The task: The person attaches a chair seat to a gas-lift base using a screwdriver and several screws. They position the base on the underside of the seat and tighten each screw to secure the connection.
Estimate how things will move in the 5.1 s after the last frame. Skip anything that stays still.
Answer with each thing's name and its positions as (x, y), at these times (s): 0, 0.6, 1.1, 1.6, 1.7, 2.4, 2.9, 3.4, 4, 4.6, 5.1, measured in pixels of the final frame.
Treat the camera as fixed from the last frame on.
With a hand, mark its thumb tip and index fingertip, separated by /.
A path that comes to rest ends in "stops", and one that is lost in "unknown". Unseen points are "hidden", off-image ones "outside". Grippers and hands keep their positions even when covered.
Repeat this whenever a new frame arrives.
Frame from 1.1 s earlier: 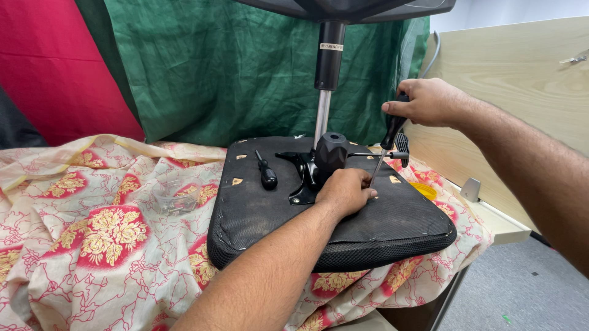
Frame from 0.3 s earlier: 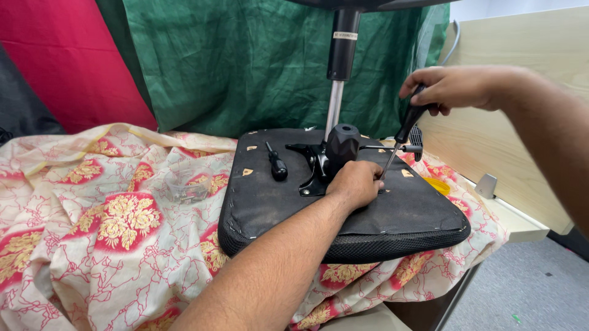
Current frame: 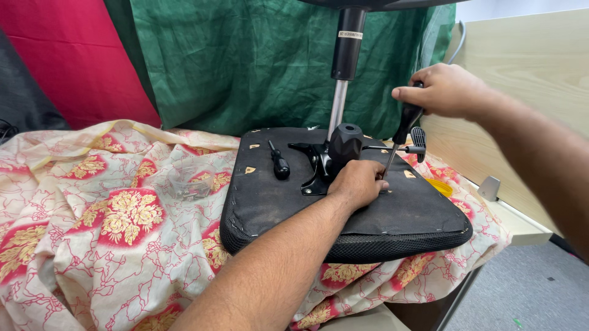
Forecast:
right hand: (400, 97)/(418, 97) (408, 110)/(409, 105) (411, 97)/(404, 95) (399, 101)/(400, 95) (403, 105)/(408, 103) (397, 93)/(410, 89) (395, 101)/(412, 96) (405, 99)/(407, 97) (401, 99)/(415, 99) (396, 92)/(412, 89) (404, 101)/(419, 103)

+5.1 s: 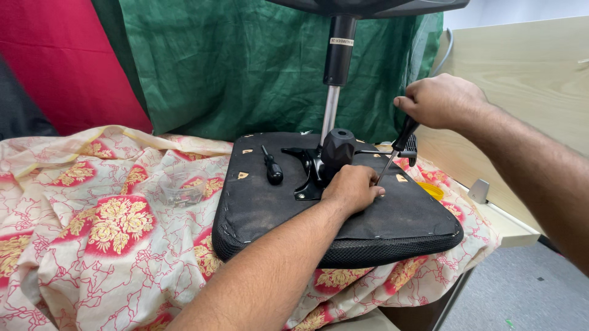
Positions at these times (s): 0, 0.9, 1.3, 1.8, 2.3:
right hand: (396, 105)/(410, 107) (393, 107)/(400, 99) (399, 119)/(393, 103) (391, 125)/(380, 100) (396, 116)/(389, 102)

